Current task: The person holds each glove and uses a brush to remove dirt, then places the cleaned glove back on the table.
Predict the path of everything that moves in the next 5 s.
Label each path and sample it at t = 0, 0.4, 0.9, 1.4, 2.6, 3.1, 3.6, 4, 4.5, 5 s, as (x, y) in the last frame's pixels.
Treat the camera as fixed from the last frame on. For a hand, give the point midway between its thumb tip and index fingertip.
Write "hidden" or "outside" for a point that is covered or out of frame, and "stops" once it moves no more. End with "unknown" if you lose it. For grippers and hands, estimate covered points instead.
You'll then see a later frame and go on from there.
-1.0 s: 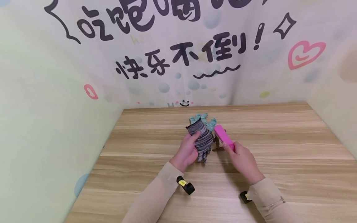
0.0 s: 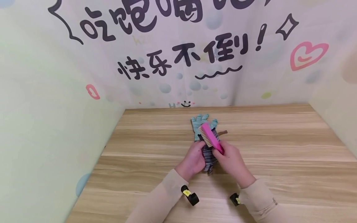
gray striped knit glove: (209, 152) (213, 151) (213, 158) (214, 159) (212, 150) (207, 146) stops
pink scrub brush: (211, 138) (210, 139) (212, 137) (213, 136) (229, 131) (219, 138) (209, 141) (209, 142) (210, 143) (212, 144)
flat brown dirt patch: hidden hidden hidden hidden (211, 148) (207, 144) (215, 141) (216, 140) hidden hidden
left hand: (209, 138) (210, 140) (212, 145) (209, 148) (204, 139) (200, 133) (205, 137) stops
right hand: (214, 150) (209, 153) (215, 151) (216, 149) (228, 144) (223, 150) (211, 151) (211, 152) (214, 154) (216, 154)

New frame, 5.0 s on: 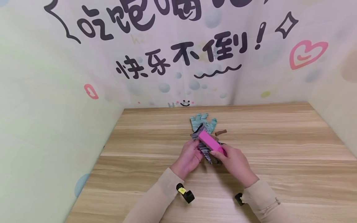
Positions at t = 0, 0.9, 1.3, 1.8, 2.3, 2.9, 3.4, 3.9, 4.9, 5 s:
pink scrub brush: (211, 143) (217, 141) (217, 142) (220, 140) (224, 137) (218, 138) (220, 140) (223, 139) (218, 137) (217, 138)
left hand: (201, 137) (199, 135) (199, 135) (199, 135) (201, 136) (205, 137) (208, 134) stops
right hand: (215, 153) (218, 151) (219, 151) (222, 149) (226, 148) (220, 149) (222, 149) (226, 149) (220, 147) (219, 148)

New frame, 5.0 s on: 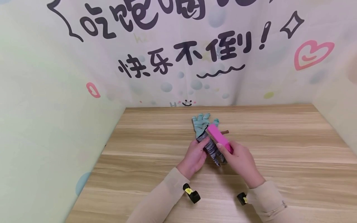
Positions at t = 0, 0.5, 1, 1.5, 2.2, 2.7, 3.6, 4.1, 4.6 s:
gray striped knit glove: (212, 147) (212, 148) (211, 149) (211, 149) (210, 147) (210, 146) (207, 145) (195, 143) (183, 140)
pink scrub brush: (219, 138) (222, 140) (223, 140) (223, 140) (220, 139) (226, 138) (231, 137) (238, 137) (246, 138)
flat brown dirt patch: hidden hidden hidden hidden hidden (221, 149) (223, 153) (216, 157) (216, 157)
left hand: (210, 134) (207, 134) (206, 135) (205, 135) (208, 132) (206, 133) (201, 131) (190, 132) (179, 131)
right hand: (221, 148) (224, 150) (226, 150) (227, 150) (223, 149) (229, 149) (233, 149) (239, 149) (247, 149)

